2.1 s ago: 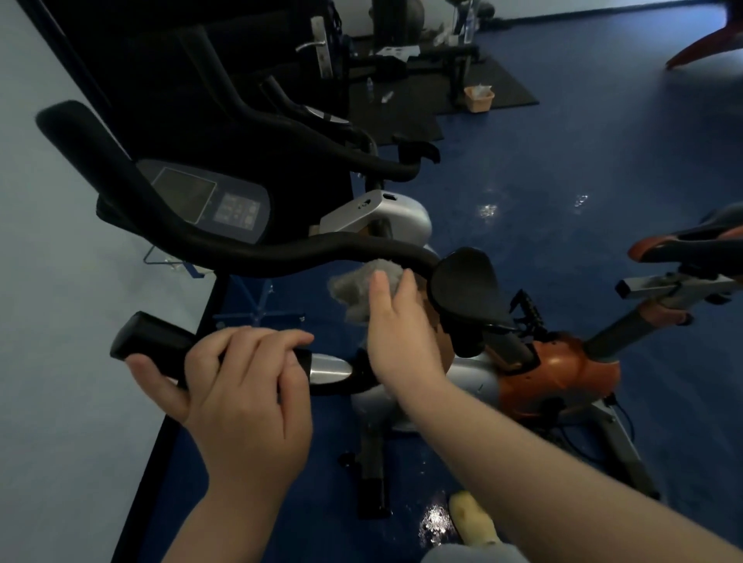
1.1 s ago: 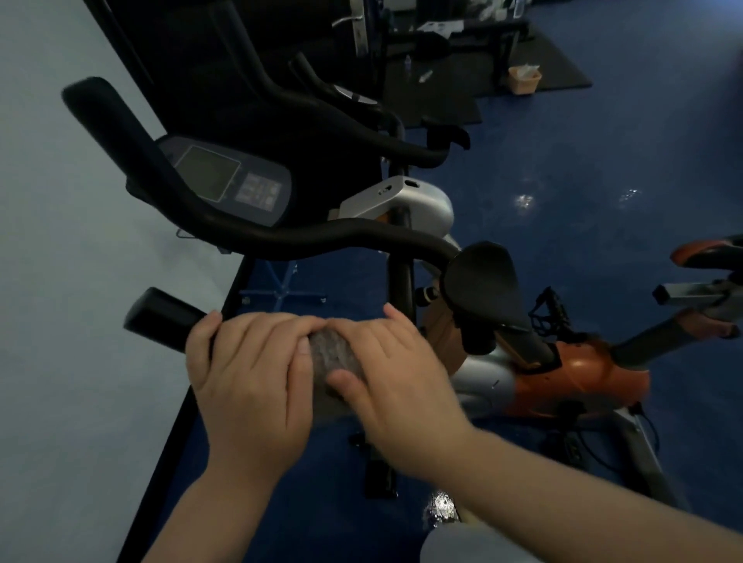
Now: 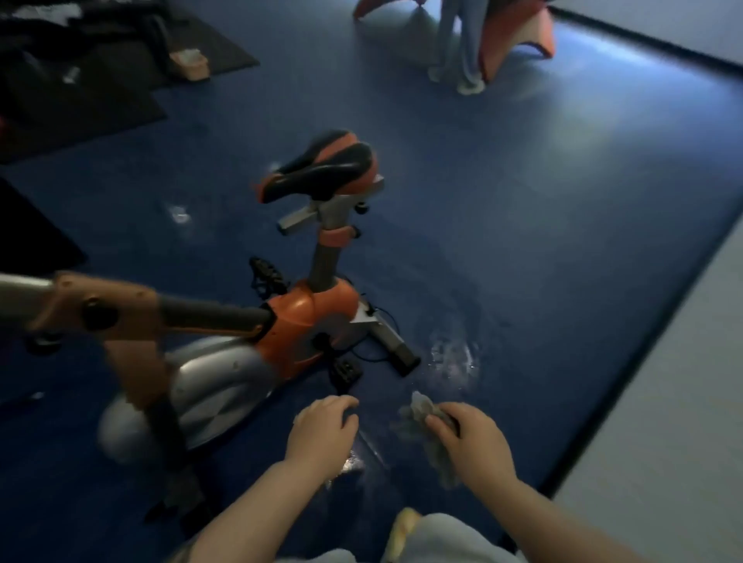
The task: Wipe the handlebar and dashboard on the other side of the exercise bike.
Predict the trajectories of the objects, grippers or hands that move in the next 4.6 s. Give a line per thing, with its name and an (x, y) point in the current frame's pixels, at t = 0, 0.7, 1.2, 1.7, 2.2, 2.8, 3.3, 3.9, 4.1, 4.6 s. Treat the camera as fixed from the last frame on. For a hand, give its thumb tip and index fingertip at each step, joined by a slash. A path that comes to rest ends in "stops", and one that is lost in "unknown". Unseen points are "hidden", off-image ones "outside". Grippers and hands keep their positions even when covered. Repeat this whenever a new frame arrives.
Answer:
gray cleaning cloth: (426, 427) (486, 305) (486, 215) (472, 145) (392, 119) (320, 79) (256, 101) (163, 136) (124, 147) (1, 132)
left hand: (355, 410)/(359, 395) (437, 301)/(439, 300) (449, 220)/(449, 223) (445, 168)/(441, 169) (370, 141)/(369, 146) (311, 111)/(309, 114) (257, 129)/(253, 135) (190, 166)/(186, 175) (155, 175)/(151, 188) (36, 162)/(17, 168)
right hand: (429, 414)/(428, 421) (491, 300)/(495, 309) (488, 207)/(491, 215) (472, 139)/(481, 145) (391, 112)/(395, 120) (317, 73)/(320, 80) (245, 95)/(248, 102) (152, 134)/(160, 135) (112, 147)/(119, 147) outside

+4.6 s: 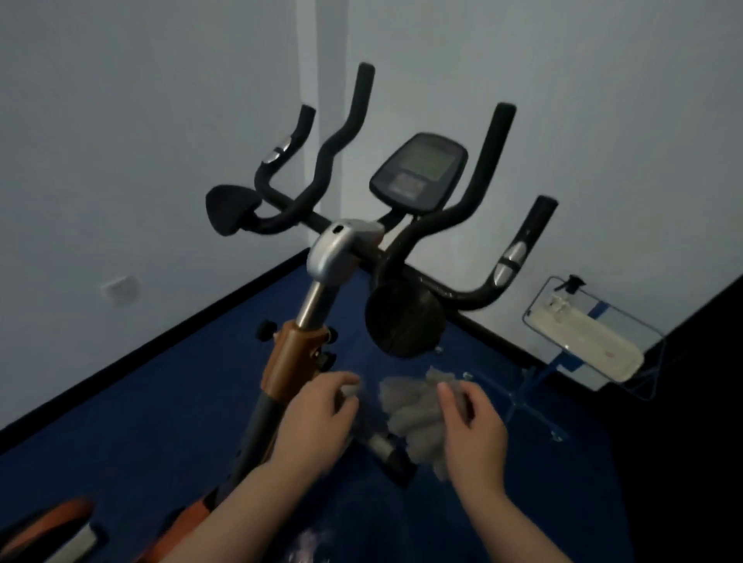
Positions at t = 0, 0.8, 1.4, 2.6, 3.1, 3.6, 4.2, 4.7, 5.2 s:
gray cleaning cloth: (420, 416) (398, 278) (419, 298) (412, 305) (407, 288) (390, 299) (461, 313) (412, 277) (412, 272)
left hand: (356, 394)/(364, 378) (351, 303)/(375, 301) (348, 302)/(374, 300) (383, 278)/(391, 293) (383, 280)/(394, 290) (372, 307)/(376, 304) (390, 273)/(400, 258) (398, 268)/(401, 267) (398, 271)/(403, 269)
right hand: (443, 382)/(441, 396) (378, 318)/(379, 311) (411, 314)/(410, 307) (427, 289)/(431, 288) (411, 275)/(405, 261) (384, 291)/(367, 278) (457, 278)/(444, 264) (416, 264)/(417, 271) (416, 273)/(411, 268)

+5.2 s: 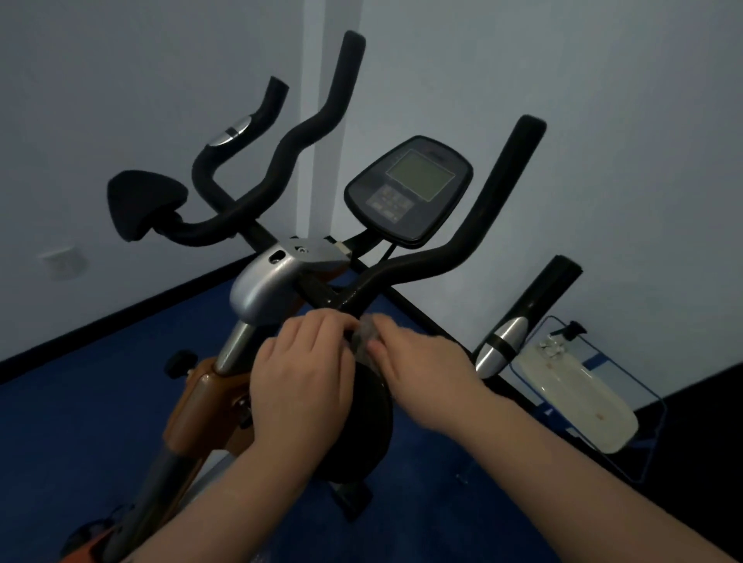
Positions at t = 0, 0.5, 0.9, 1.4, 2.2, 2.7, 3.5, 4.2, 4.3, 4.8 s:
gray cleaning cloth: (365, 337) (474, 356) (470, 367) (526, 272) (464, 341) (364, 335) (468, 357) (445, 373) (446, 361) (421, 327)
left hand: (338, 343)/(349, 335) (430, 329)/(428, 335) (437, 338)/(417, 360) (433, 339)/(412, 364) (420, 329)/(429, 321) (327, 341)/(332, 325) (316, 340)/(320, 336) (304, 341)/(317, 341) (307, 341)/(317, 340) (300, 339)/(309, 345)
right hand: (368, 343)/(367, 328) (443, 378)/(450, 374) (444, 369)/(463, 359) (576, 255)/(556, 252) (438, 378)/(437, 343) (361, 346)/(372, 325) (486, 340)/(485, 346) (448, 361)/(454, 361) (411, 393)/(427, 379) (420, 292)/(419, 271)

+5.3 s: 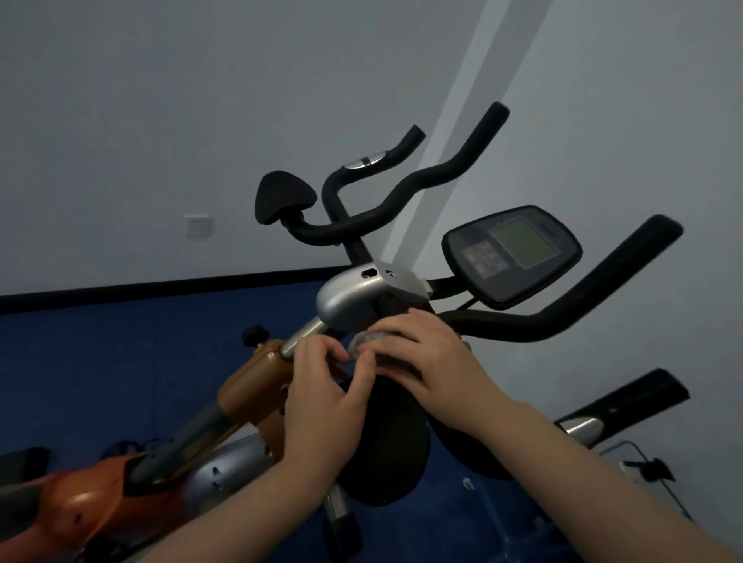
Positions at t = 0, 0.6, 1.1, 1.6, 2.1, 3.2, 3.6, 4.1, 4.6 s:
gray cleaning cloth: (367, 345) (423, 341) (482, 328) (556, 302) (485, 321) (608, 273) (579, 321) (579, 335) (630, 219)
left hand: (370, 356)/(349, 361) (374, 359)/(365, 370) (382, 351)/(388, 360) (423, 314)/(424, 325) (401, 308)/(416, 315) (513, 309)/(502, 318) stops
right hand: (380, 364)/(367, 342) (422, 341)/(412, 329) (484, 303)/(482, 290) (568, 278)/(570, 274) (501, 296)/(503, 282) (629, 259)/(631, 251) (620, 297)/(611, 294) (636, 290)/(619, 288) (628, 216)/(644, 204)

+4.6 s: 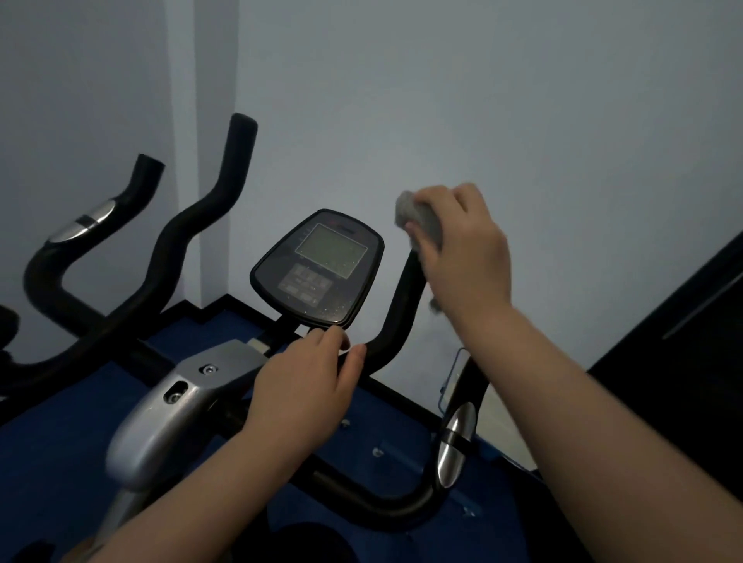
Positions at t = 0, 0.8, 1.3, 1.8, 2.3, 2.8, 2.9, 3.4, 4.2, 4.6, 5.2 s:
gray cleaning cloth: (418, 221) (416, 339) (399, 346) (348, 368) (306, 412) (300, 415) (269, 429) (256, 430) (245, 486) (235, 420) (244, 399)
left hand: (361, 344)/(350, 350) (315, 343)/(334, 349) (259, 391)/(275, 385) (269, 471)/(283, 460) (236, 488)/(252, 475) (215, 509)/(231, 498) (221, 509)/(235, 494) (225, 514)/(236, 499) (216, 522)/(225, 512) (166, 538)/(180, 535) (135, 503)/(147, 503)
right hand: (416, 220)/(422, 204) (395, 292)/(396, 282) (384, 316)/(388, 299) (336, 371)/(330, 344) (294, 418)/(278, 396) (267, 408)/(240, 396) (241, 416)/(218, 416) (205, 423)/(182, 425) (238, 497)/(208, 490) (165, 365)/(172, 378) (185, 335)/(221, 316)

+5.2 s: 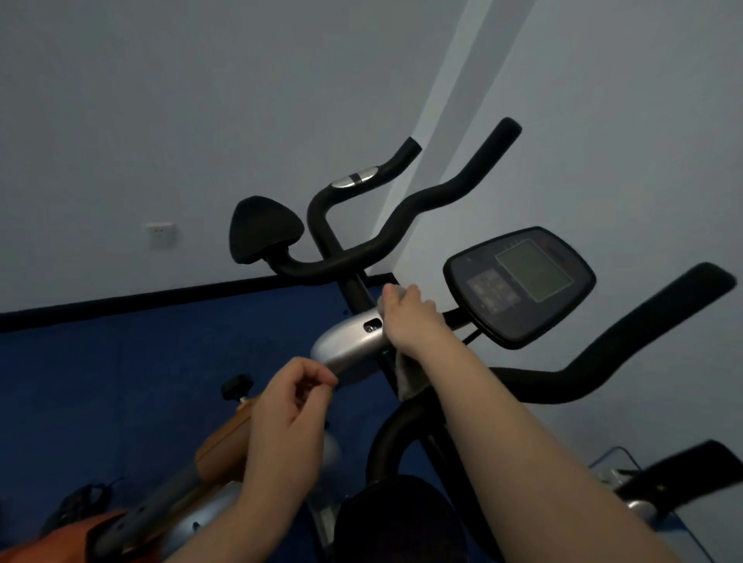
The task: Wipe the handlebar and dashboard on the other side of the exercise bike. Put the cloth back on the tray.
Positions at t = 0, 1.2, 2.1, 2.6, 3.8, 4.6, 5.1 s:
gray cleaning cloth: (404, 360) (404, 332) (489, 279) (486, 300) (492, 306) (471, 315) outside
left hand: (323, 387)/(336, 391) (314, 321)/(326, 319) (431, 305)/(423, 314) (432, 307)/(425, 313) (434, 308)/(426, 309) (411, 300)/(421, 302) (622, 509)/(648, 523)
right hand: (388, 287)/(413, 285) (393, 299)/(396, 295) (451, 287)/(464, 251) (461, 313)/(480, 267) (466, 322)/(483, 269) (471, 305)/(480, 310) outside/(691, 542)

